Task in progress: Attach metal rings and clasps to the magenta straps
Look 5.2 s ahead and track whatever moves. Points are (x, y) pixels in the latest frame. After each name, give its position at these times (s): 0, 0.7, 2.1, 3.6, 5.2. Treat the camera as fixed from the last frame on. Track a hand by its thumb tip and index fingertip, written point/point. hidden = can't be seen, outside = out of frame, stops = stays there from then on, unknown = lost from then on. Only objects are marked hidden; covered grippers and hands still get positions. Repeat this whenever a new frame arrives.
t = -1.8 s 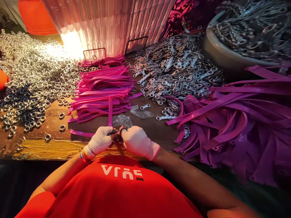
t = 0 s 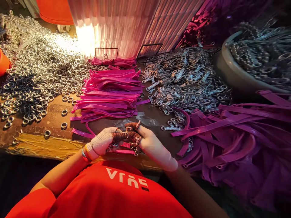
handful of metal rings: (110, 147) (119, 148) (116, 144) (117, 139) (116, 144)
silver metal clasp: (129, 134) (131, 139) (127, 136) (141, 139) hidden
silver metal clasp: hidden hidden hidden (174, 101) (127, 138)
left hand: (127, 134)/(122, 140) (132, 136)/(127, 141) (128, 132)/(123, 141) (125, 131)/(131, 126) (129, 133)/(124, 138)
right hand: (130, 134)/(125, 128) (138, 144)/(138, 146) (137, 143)/(132, 142) (174, 104)/(175, 103) (129, 143)/(127, 140)

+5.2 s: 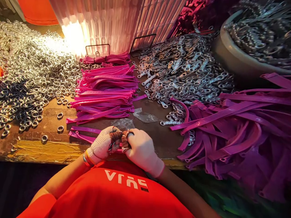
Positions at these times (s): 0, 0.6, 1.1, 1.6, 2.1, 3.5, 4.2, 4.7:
handful of metal rings: (112, 145) hidden hidden (94, 141) (92, 137) hidden (110, 134) (106, 140)
magenta strap: hidden (105, 116) (112, 130) (109, 134) (107, 139) (117, 138) (119, 157) hidden
silver metal clasp: (123, 138) (131, 131) (129, 130) (116, 149) (119, 142) (132, 137) (143, 161) hidden
left hand: (123, 132)/(119, 138) (112, 114)/(115, 110) (130, 153)/(138, 151) (102, 126)/(105, 126) (101, 122)/(102, 123) (112, 141)/(108, 146) (118, 124)/(123, 124) unknown
right hand: (126, 143)/(124, 140) (130, 134)/(125, 133) (118, 136)/(114, 137) (114, 148)/(122, 157) (118, 142)/(111, 139) (135, 141)/(132, 137) (151, 122)/(150, 119) (75, 164)/(72, 160)

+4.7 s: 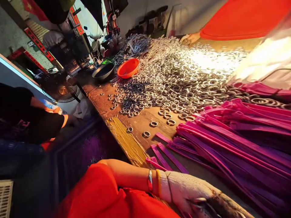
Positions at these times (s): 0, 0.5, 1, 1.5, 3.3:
handful of metal rings: (231, 206) (212, 201) (206, 202) (209, 212) hidden
right hand: (147, 167)/(146, 160) outside outside/(256, 217) outside unknown

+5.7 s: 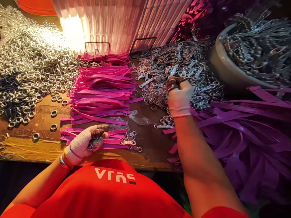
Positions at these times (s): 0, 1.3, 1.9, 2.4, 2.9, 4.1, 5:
handful of metal rings: (95, 144) (91, 156) (88, 152) (91, 151) (94, 149) (92, 152) hidden
silver metal clasp: (173, 79) (111, 133) (106, 128) (111, 137) (107, 132) (107, 135) (113, 142)
left hand: (106, 131)/(108, 130) (97, 145)/(102, 142) (98, 131)/(99, 137) (105, 139)/(104, 146) (99, 131)/(98, 136) (102, 131)/(99, 140) (111, 143)/(110, 149)
right hand: (167, 83)/(163, 81) (108, 141)/(101, 128) (107, 131)/(103, 125) (117, 142)/(111, 142) (108, 138)/(105, 140) (115, 140)/(105, 134) (119, 149)/(118, 147)

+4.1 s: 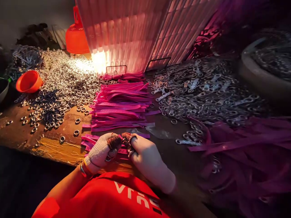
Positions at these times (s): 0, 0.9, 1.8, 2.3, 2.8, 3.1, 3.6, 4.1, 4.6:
handful of metal rings: (111, 155) hidden (113, 153) (114, 152) (115, 151) (116, 150) (116, 150) (123, 152) hidden
magenta strap: hidden (128, 135) (114, 165) (115, 155) (116, 146) (121, 146) hidden hidden hidden
silver metal clasp: (125, 142) (130, 151) (154, 161) (154, 161) hidden hidden hidden hidden hidden
silver metal clasp: hidden hidden hidden (163, 132) (132, 141) (130, 141) (134, 137) (134, 142) (133, 154)
left hand: (121, 136)/(117, 145) (128, 151)/(128, 157) (126, 143)/(128, 146) unknown
right hand: (133, 147)/(123, 141) (136, 158)/(136, 157) (177, 113)/(176, 111) (164, 135)/(157, 128) (135, 146)/(126, 137) (131, 146)/(127, 137) (136, 140)/(134, 135) (133, 141)/(132, 143) (132, 149)/(130, 155)

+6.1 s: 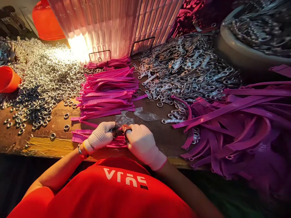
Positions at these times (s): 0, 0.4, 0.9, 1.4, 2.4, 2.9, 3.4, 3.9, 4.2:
handful of metal rings: (114, 133) (112, 130) (109, 128) (106, 126) (116, 133) (111, 141) (110, 143) (105, 143) (102, 143)
magenta strap: (96, 126) (103, 133) (106, 132) (96, 130) stops
long silver metal clasp: (171, 121) (171, 121) (171, 121) (167, 120) (151, 119) (150, 119) (150, 119) (148, 121) (148, 121)
silver metal clasp: (123, 130) (124, 136) (124, 141) (135, 133) hidden hidden hidden hidden hidden
left hand: (124, 130)/(118, 136) (122, 140)/(125, 141) (118, 143)/(120, 147) (110, 116)/(112, 117) (119, 123)/(120, 120) (120, 125)/(119, 131) (120, 126)/(121, 134) (120, 131)/(116, 137) (107, 125)/(107, 132)
right hand: (131, 136)/(128, 137) (132, 140)/(130, 139) (129, 146)/(129, 144) (171, 118)/(171, 117) (132, 128)/(125, 120) (129, 126)/(123, 121) (132, 134)/(118, 123) (127, 137)/(122, 137) (116, 134)/(117, 137)

